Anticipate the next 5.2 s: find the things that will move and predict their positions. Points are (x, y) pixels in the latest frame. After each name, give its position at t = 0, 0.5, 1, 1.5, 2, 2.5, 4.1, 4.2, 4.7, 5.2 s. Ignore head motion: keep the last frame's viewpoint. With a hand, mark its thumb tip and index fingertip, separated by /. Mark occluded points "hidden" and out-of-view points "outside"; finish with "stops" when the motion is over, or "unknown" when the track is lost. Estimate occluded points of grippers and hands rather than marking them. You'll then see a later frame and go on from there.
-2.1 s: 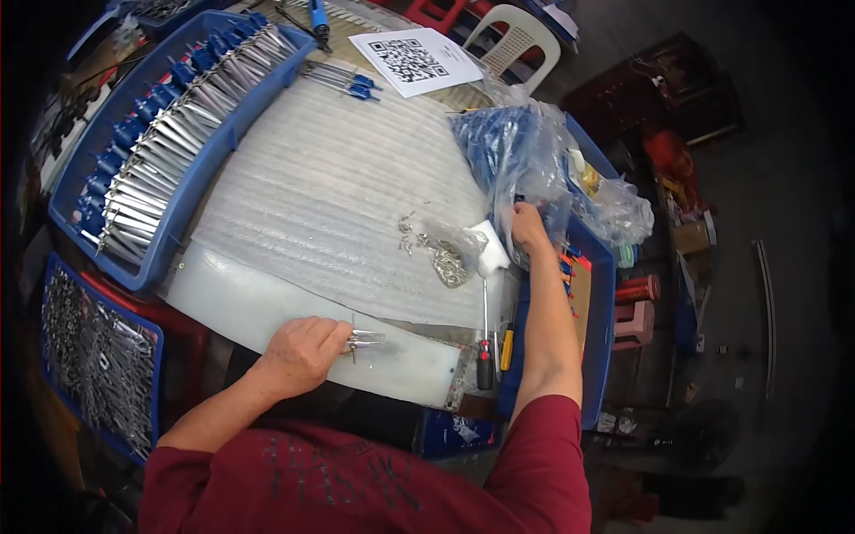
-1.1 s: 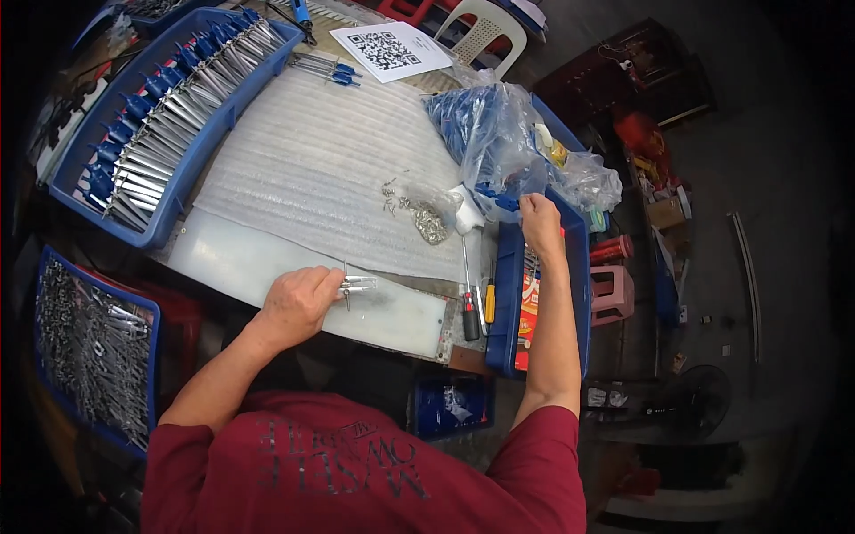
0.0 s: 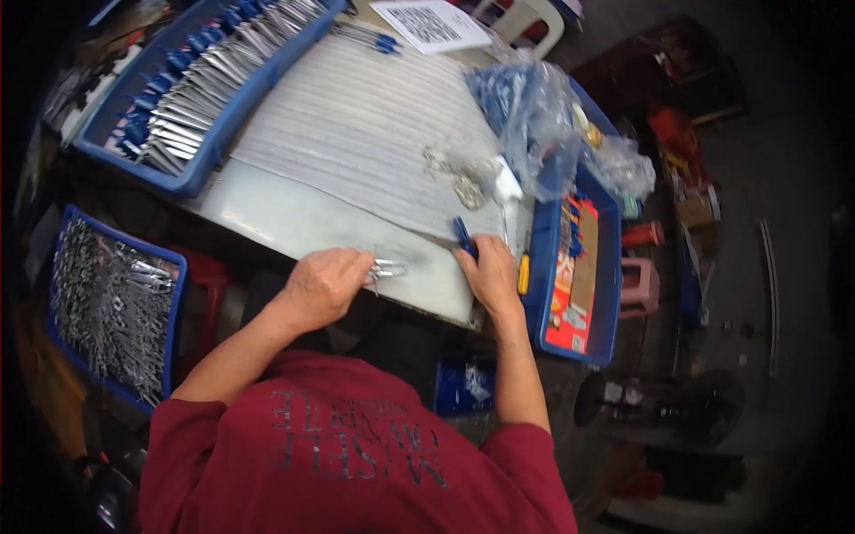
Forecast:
metal compass legs: (379, 268) (388, 271) (390, 269) (387, 268) (377, 262) (377, 275) (385, 285) (382, 282) (376, 276) (373, 275)
blue plastic compass cap: (472, 250) (475, 250) (478, 250) (481, 250) (474, 271) (442, 288) (431, 272) (427, 269) stops
left hand: (363, 279)/(367, 265) (373, 282)/(372, 270) (373, 278)/(370, 268) (371, 277)/(367, 266) (357, 277)/(358, 261) (362, 286)/(362, 270) (362, 288)/(351, 289) (363, 288)/(351, 288) (356, 283)/(345, 281) (354, 281)/(343, 279)
right hand: (465, 252)/(477, 244) (477, 242)/(481, 241) (467, 243)/(474, 241) (470, 248)/(479, 244) (458, 273)/(465, 259) (428, 290)/(432, 276) (422, 281)/(429, 256) (421, 281)/(428, 254) (426, 280)/(432, 251) (429, 276)/(432, 253)

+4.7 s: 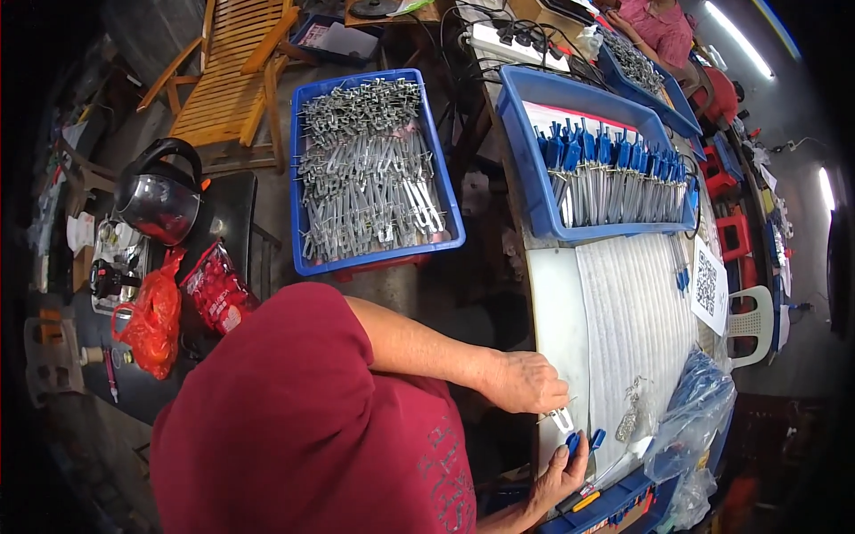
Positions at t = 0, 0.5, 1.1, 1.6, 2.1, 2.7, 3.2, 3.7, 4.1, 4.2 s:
metal compass legs: (561, 418) (560, 415) (547, 411) (546, 413) (545, 414) (542, 415) (537, 418) (527, 424) (518, 432) (521, 434)
blue plastic compass cap: (573, 442) (571, 439) (559, 440) (559, 442) (556, 443) (550, 443) (544, 442) (533, 441) (524, 443) (527, 445)
left hand: (545, 407)/(544, 399) (545, 404)/(544, 396) (529, 402)/(549, 396) (526, 406)/(546, 400) (525, 406)/(546, 400) (522, 408)/(543, 402) (518, 410)/(537, 406) (516, 416)/(533, 412) (511, 422)/(526, 420) (512, 425)/(526, 423)
right hand: (565, 447)/(582, 435) (566, 446)/(580, 436) (550, 446)/(569, 437) (547, 446)/(569, 438) (546, 448)/(567, 438) (538, 448)/(560, 436) (532, 449)/(553, 438) (522, 446)/(544, 435) (514, 446)/(537, 436) (515, 447)/(539, 438)

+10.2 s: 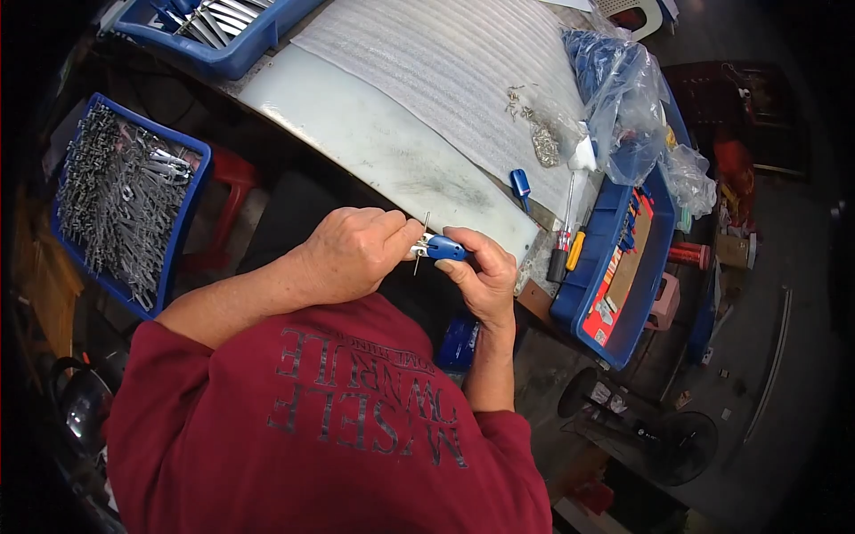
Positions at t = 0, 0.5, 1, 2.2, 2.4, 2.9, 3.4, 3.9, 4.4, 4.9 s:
metal compass legs: (419, 246) (420, 244) (419, 245) (433, 188) stops
blue plastic compass cap: (445, 248) (445, 247) (444, 248) (460, 194) stops
left hand: (404, 255)/(410, 235) (402, 254)/(410, 233) (403, 253)/(410, 232) (416, 195)/(423, 182) stops
right hand: (433, 264)/(449, 232) (434, 264)/(448, 232) (433, 264)/(449, 232) (544, 203)/(544, 196) (550, 179)/(548, 173) (522, 123)/(519, 123) (517, 120)/(519, 121) (519, 132)/(517, 140) (477, 187)/(478, 186) (476, 194)/(481, 190)

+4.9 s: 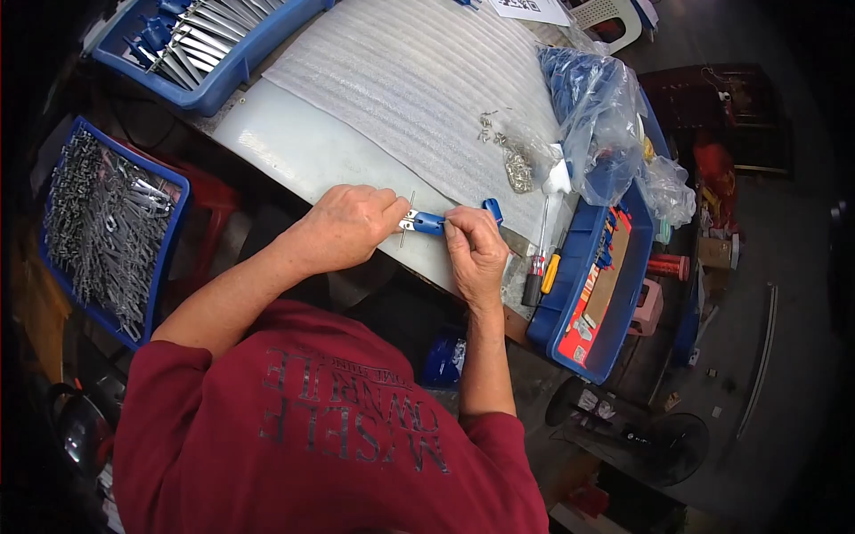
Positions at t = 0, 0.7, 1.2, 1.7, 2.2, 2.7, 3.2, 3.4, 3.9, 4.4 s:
right hand: (449, 226)/(454, 222) (449, 226)/(451, 224) (439, 234)/(450, 229) (441, 220)/(447, 219) (498, 161)/(500, 158) (489, 145)/(491, 145) (489, 178)/(490, 181) (462, 224)/(465, 228) (448, 232)/(452, 235) (443, 230)/(451, 230)

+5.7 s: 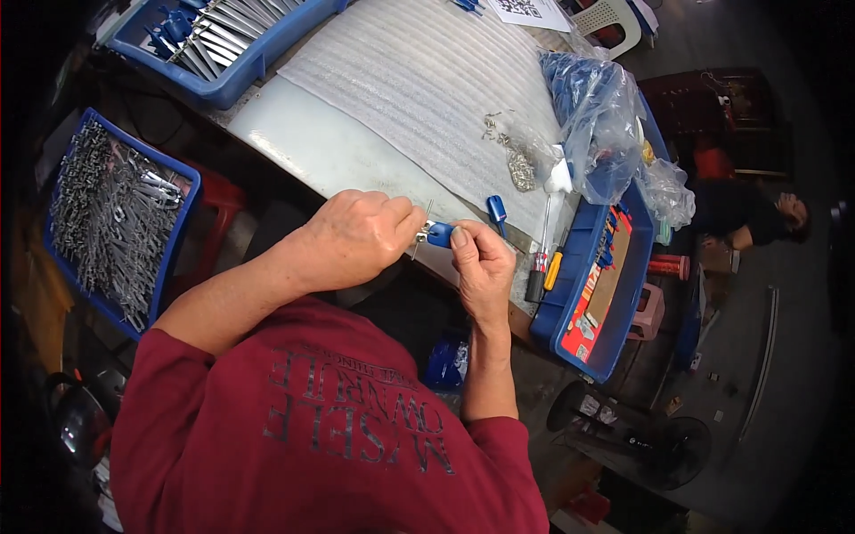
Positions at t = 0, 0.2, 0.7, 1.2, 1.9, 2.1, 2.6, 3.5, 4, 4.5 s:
metal compass legs: (422, 232) (419, 236) (423, 240) (418, 244) (416, 241) (421, 232) (428, 84) (430, 36) (434, 36) (440, 15)
blue plastic compass cap: (440, 235) (439, 239) (442, 243) (436, 249) (434, 245) (440, 239) (454, 92) (448, 41) (451, 42) (457, 21)
left hand: (398, 237)/(409, 222) (397, 239)/(406, 224) (400, 244)/(412, 228) (400, 247)/(406, 234) (397, 240)/(394, 233) (399, 231)/(398, 223) (420, 97)/(409, 84) (422, 37)/(424, 36) (425, 38)/(424, 38) (431, 14)/(433, 12)
right hand: (453, 234)/(447, 233) (455, 238)/(445, 244) (456, 239)/(448, 245) (448, 247)/(444, 253) (449, 238)/(443, 247) (453, 236)/(445, 238) (463, 236)/(463, 224) (458, 251)/(460, 239) (459, 257)/(458, 246) (451, 259)/(451, 247)

